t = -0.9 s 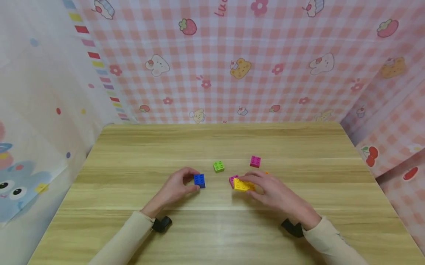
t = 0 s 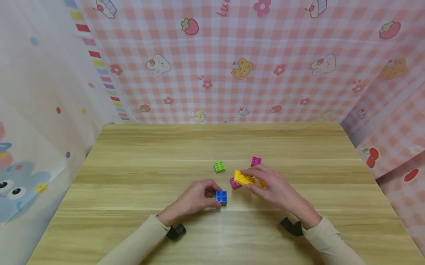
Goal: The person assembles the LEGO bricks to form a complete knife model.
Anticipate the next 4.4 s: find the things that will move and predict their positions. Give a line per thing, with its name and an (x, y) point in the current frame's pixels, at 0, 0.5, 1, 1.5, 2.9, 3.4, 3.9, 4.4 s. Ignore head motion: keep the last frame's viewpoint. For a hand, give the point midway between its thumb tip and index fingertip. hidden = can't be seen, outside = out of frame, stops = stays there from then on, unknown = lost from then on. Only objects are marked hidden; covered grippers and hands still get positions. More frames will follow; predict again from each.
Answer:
long yellow plate: (244, 179) (239, 182) (227, 190) (223, 195) stops
left hand: (220, 195) (220, 196) (212, 191) (203, 186) (216, 196) stops
right hand: (241, 177) (235, 181) (224, 188) (220, 192) (221, 194) (223, 193) (233, 178) (233, 181)

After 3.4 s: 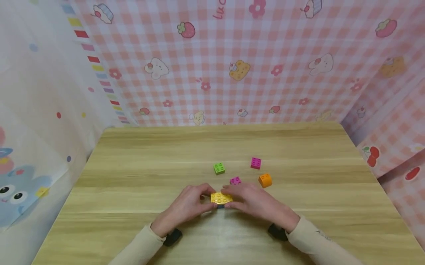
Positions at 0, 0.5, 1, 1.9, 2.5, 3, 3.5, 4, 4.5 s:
magenta square brick: (235, 181) (235, 181) (236, 184) (238, 183) (232, 187) (227, 191) (223, 195) stops
right hand: (222, 194) (233, 180) (232, 182) (234, 182) (229, 186) (224, 189) (220, 193) stops

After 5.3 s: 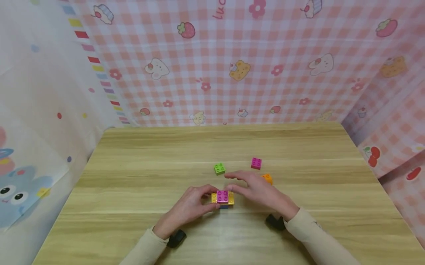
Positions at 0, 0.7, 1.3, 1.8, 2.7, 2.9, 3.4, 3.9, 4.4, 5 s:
lime green square brick: (220, 169) (220, 169) (220, 170) (223, 170) (229, 170) (230, 171) (230, 176) (228, 181) (225, 188) (223, 191)
right hand: (224, 180) (217, 167) (218, 169) (221, 167) (227, 169) (228, 170) (228, 175) (226, 180) (223, 187) (221, 192)

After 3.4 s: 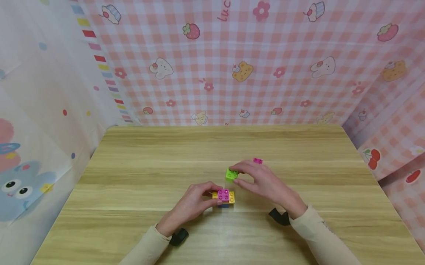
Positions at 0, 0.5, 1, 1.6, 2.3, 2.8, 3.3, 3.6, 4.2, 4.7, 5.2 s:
lime green square brick: (232, 175) (230, 180) (227, 186) (224, 190) stops
right hand: (230, 174) (228, 179) (225, 186) (222, 191) (221, 192) (221, 193) (221, 193) (222, 191) (240, 177) (252, 165) (254, 159)

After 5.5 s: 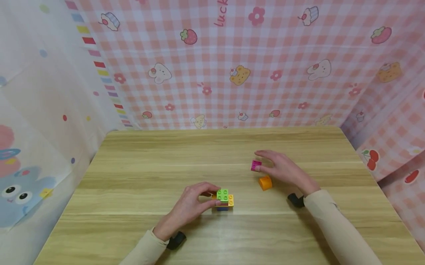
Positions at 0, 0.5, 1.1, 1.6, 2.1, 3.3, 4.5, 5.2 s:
magenta square brick: (256, 166) (256, 165) (255, 163) (252, 162) (250, 163) (235, 178) (224, 190) (222, 193)
right hand: (253, 159) (252, 162) (251, 161) (249, 160) (247, 163) (233, 177) (222, 189) (219, 192)

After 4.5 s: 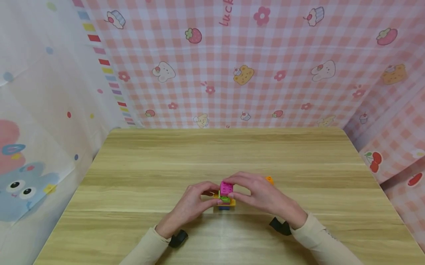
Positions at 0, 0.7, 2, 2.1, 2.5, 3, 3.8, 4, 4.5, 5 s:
orange curved brick: (270, 180) (270, 180) (270, 180) (270, 180) (270, 180) (270, 180) (264, 183) (262, 183) (262, 181) (255, 178)
right hand: (224, 188) (222, 191) (222, 191) (222, 191) (239, 184) (258, 177) (258, 180) (257, 180) (258, 178) (252, 176)

